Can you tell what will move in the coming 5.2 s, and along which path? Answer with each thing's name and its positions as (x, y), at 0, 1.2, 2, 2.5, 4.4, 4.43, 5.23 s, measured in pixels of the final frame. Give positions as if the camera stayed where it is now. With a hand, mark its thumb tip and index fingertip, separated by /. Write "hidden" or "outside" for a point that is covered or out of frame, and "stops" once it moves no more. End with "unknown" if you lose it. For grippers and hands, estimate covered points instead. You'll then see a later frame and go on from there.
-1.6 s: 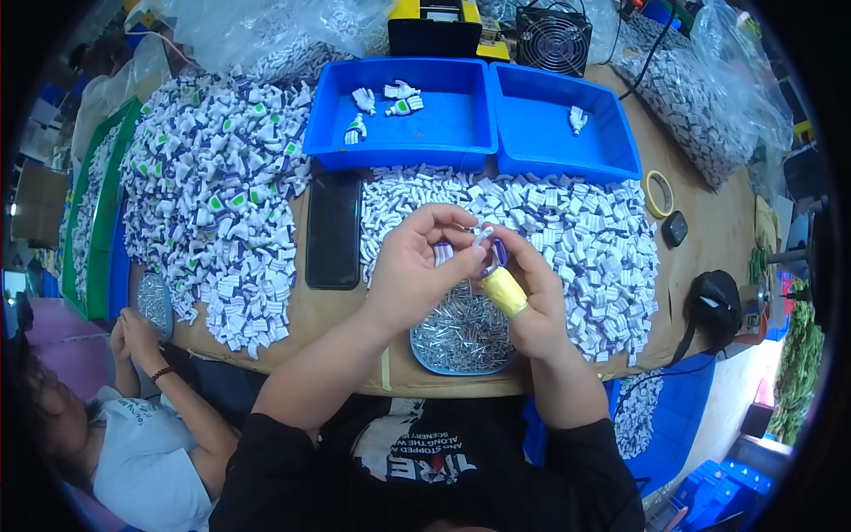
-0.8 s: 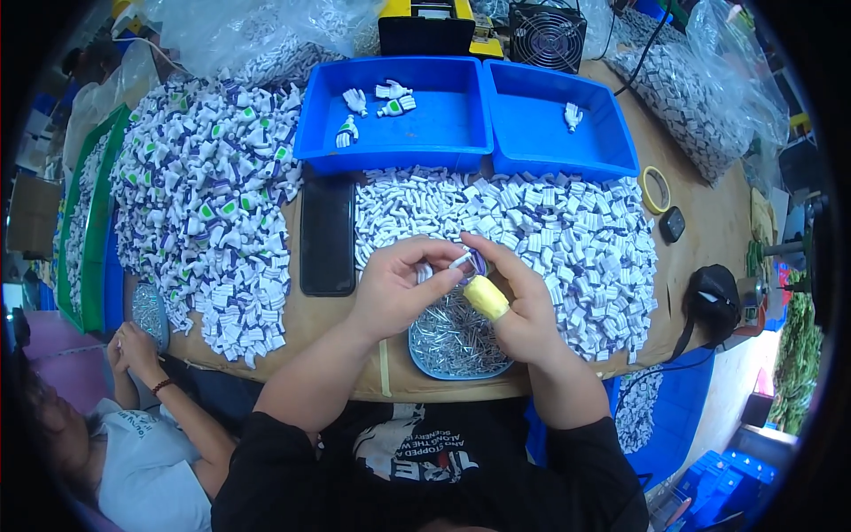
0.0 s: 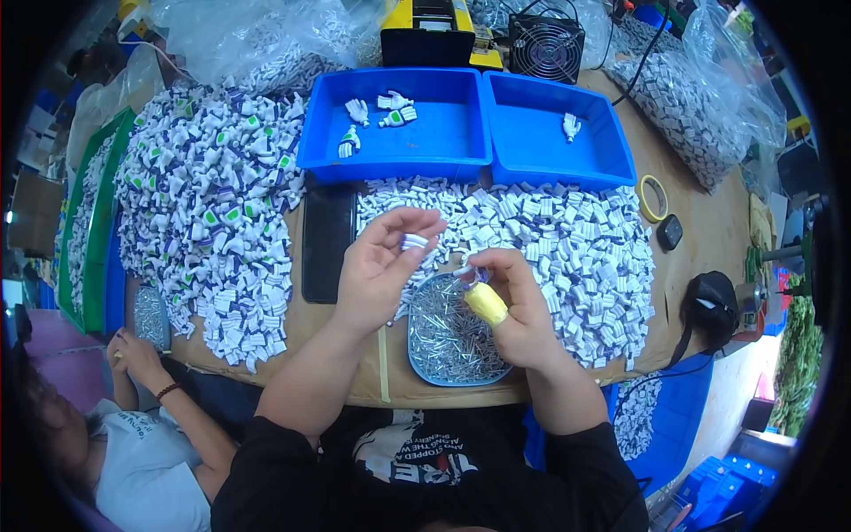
white, purple and green toy hand: (476, 275) (471, 279) (465, 289) (474, 311) (467, 302) (468, 302) (463, 309)
white three-finger toy piece: (415, 243) (446, 273) (447, 287) (457, 309) (455, 300) (454, 301) (445, 307)
left hand: (423, 246)/(422, 212) (440, 285)/(450, 265) (426, 267)/(437, 260) (446, 298)/(453, 310) (456, 291)/(450, 296) (456, 291)/(452, 294) (453, 311)/(449, 299)
right hand: (472, 299)/(473, 261) (468, 308)/(470, 266) (459, 313)/(455, 269) (455, 344)/(461, 289) (462, 313)/(467, 282) (463, 312)/(467, 282) (465, 322)/(464, 297)

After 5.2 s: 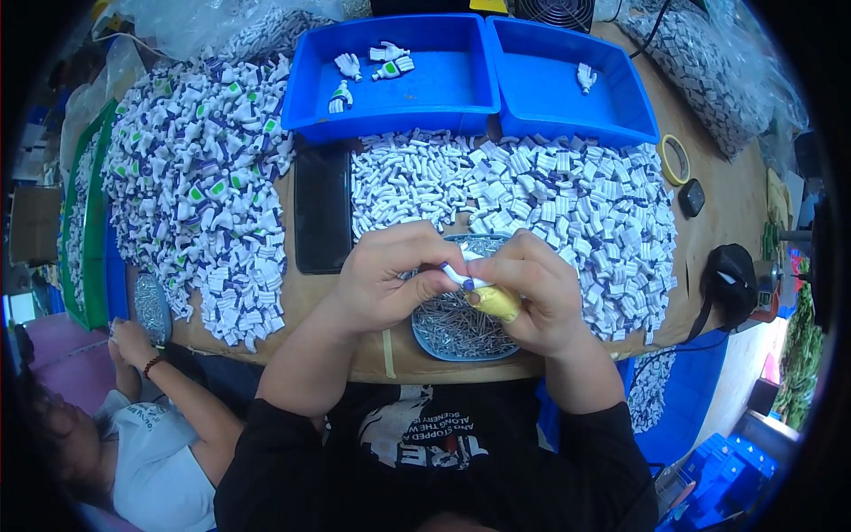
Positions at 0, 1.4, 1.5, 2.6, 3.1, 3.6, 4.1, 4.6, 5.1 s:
white, purple and green toy hand: (472, 277) (483, 233) (482, 231) (415, 52) stops
white, purple and green toy hand: hidden hidden hidden (304, 142) (462, 205) (455, 198) (454, 196) (450, 195) (471, 215)
white three-finger toy piece: (452, 274) (460, 230) (459, 226) (400, 53) stops
left hand: (460, 282)/(455, 267) (456, 244)/(453, 231) (454, 239)/(453, 229) (298, 152)/(290, 143) (451, 225)/(446, 207) (447, 219)/(439, 202) (446, 216)/(437, 201) (441, 213)/(432, 198) (456, 235)/(452, 213)
right hand: (474, 293)/(472, 266) (478, 261)/(478, 227) (479, 260)/(478, 226) (474, 313)/(459, 291) (460, 316)/(465, 305) (465, 306)/(464, 286) (477, 307)/(458, 278) (475, 308)/(458, 282) (475, 287)/(463, 270)

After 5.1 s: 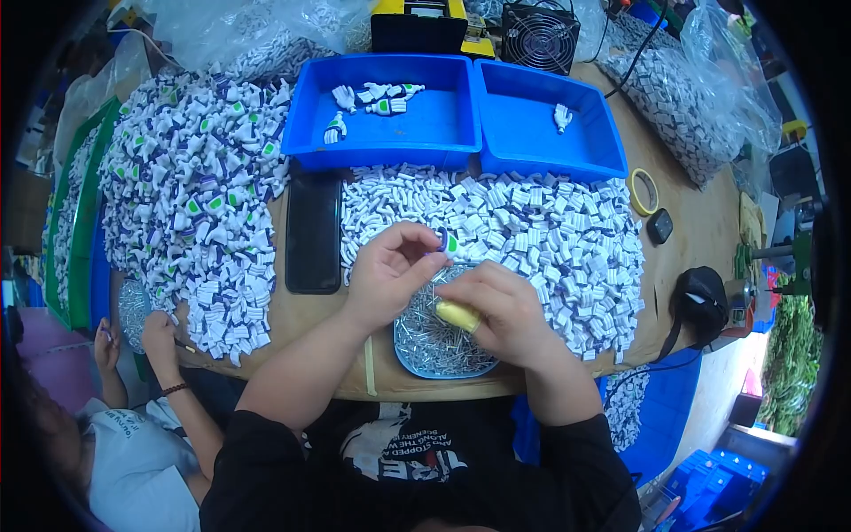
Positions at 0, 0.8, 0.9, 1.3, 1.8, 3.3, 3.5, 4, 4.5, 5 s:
white, purple and green toy hand: (451, 243) (466, 259) (462, 252) (462, 251) (462, 254) (485, 264) (467, 254) (464, 259) stops
white three-finger toy piece: hidden hidden hidden hidden hidden (428, 271) hidden hidden hidden (439, 246)
white single toy finger: hidden hidden hidden hidden hidden (439, 245) (446, 249) (448, 254) (461, 260) hidden
left hand: (437, 261)/(434, 241) (450, 279)/(455, 267) (444, 278)/(445, 267) (448, 277)/(445, 263) (446, 274)/(449, 254) (416, 237)/(426, 245) (428, 247)/(435, 250) (436, 263)/(439, 252) (440, 270)/(447, 258) (434, 256)/(442, 230)
right hand: (453, 308)/(443, 292) (457, 306)/(449, 284) (464, 288)/(467, 249) (461, 291)/(460, 229) (467, 290)/(459, 234) (468, 302)/(484, 231) (462, 290)/(461, 231) (460, 295)/(451, 242) (464, 288)/(469, 239) (461, 289)/(470, 244)

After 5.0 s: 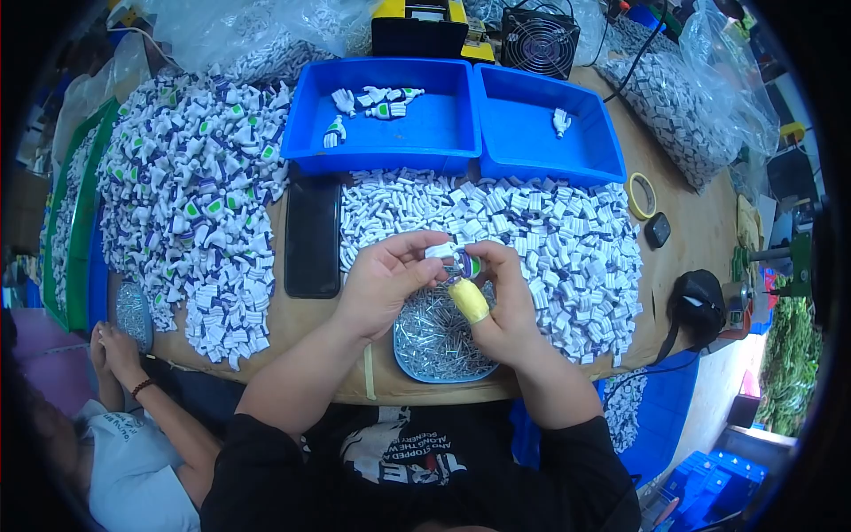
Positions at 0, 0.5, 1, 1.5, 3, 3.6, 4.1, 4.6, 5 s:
white, purple and green toy hand: (471, 266) (468, 265) (456, 277) (461, 287) (462, 304) (454, 308) (454, 310) (456, 282) (339, 109)
white three-finger toy piece: (439, 251) (441, 257) (445, 274) (447, 288) (446, 301) (438, 302) (438, 291) (439, 280) hidden
left hand: (435, 262)/(442, 236) (440, 271)/(447, 240) (431, 265)/(433, 248) (441, 279)/(446, 279) (448, 306)/(439, 302) (443, 309)/(445, 297) (447, 297)/(455, 300) (441, 291)/(445, 277) (326, 190)/(309, 146)
right hand: (461, 294)/(470, 249) (461, 292)/(470, 249) (449, 307)/(445, 256) (446, 321)/(450, 272) (442, 314)/(459, 284) (461, 321)/(458, 299) (434, 324)/(455, 292) (436, 318)/(470, 262) (444, 340)/(465, 295)

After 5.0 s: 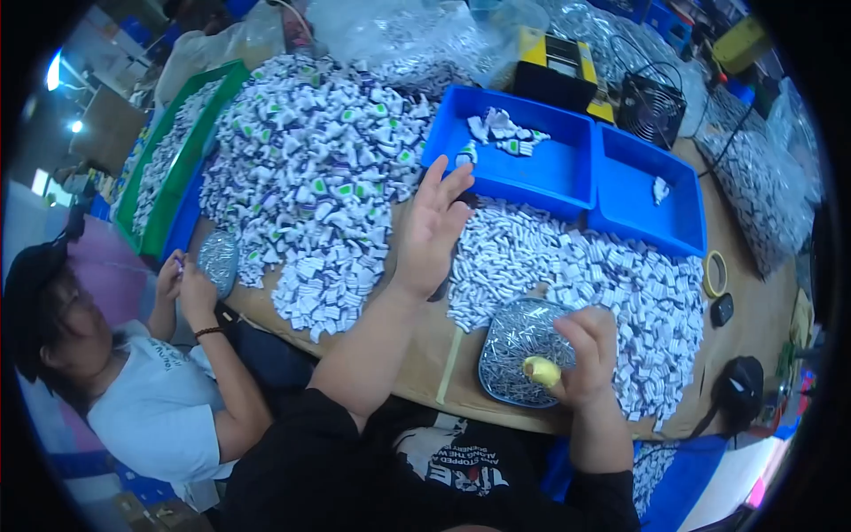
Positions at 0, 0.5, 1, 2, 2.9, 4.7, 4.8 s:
white, purple and green toy hand: hidden hidden hidden (554, 298) (606, 285) (561, 310) (559, 309)
left hand: (461, 202)/(449, 160) (410, 200)/(404, 176) (416, 191)/(405, 176) (539, 320)/(543, 303) (528, 295)/(529, 272) (544, 306)/(548, 292) (543, 308)/(549, 296)
right hand: (530, 359)/(559, 323) (528, 369)/(515, 350) (532, 368)/(519, 357) (557, 330)/(569, 315) (585, 309)/(614, 264) (545, 332)/(555, 291) (546, 329)/(553, 291)

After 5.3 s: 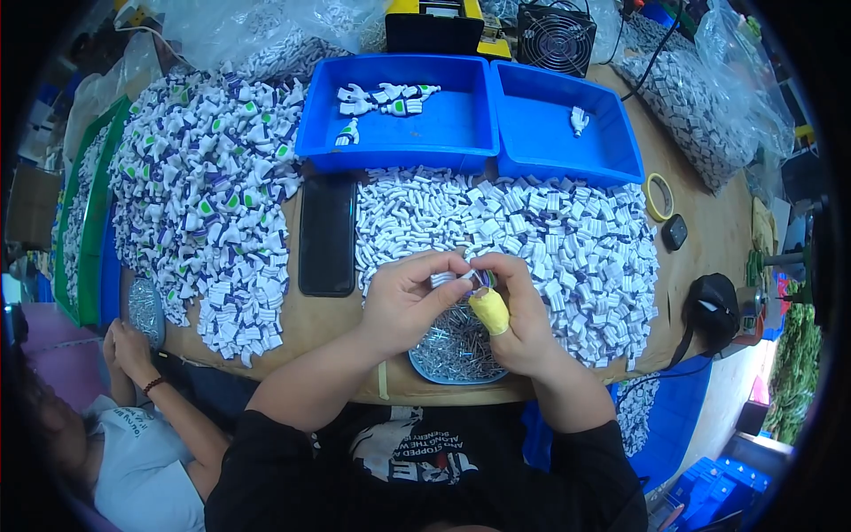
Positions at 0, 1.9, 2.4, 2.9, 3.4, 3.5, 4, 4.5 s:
white, purple and green toy hand: (485, 279) (462, 310) (469, 307) (469, 307) (483, 319) (481, 322) (476, 338) (483, 331)
white three-finger toy piece: (443, 279) (444, 288) (461, 306) (461, 304) (466, 319) (464, 323) (462, 337) (466, 332)
left hand: (465, 285)/(468, 270) (438, 298)/(429, 244) (418, 384)/(444, 245) (472, 323)/(468, 289) (457, 319)/(466, 312) (458, 328)/(460, 319) (459, 331)/(457, 338) (457, 315)/(473, 329)
right hand: (479, 295)/(476, 264) (457, 333)/(463, 297) (461, 332)/(458, 282) (468, 320)/(458, 283) (468, 356)/(483, 299) (469, 357)/(478, 303) (463, 375)/(467, 323) (450, 381)/(463, 310)

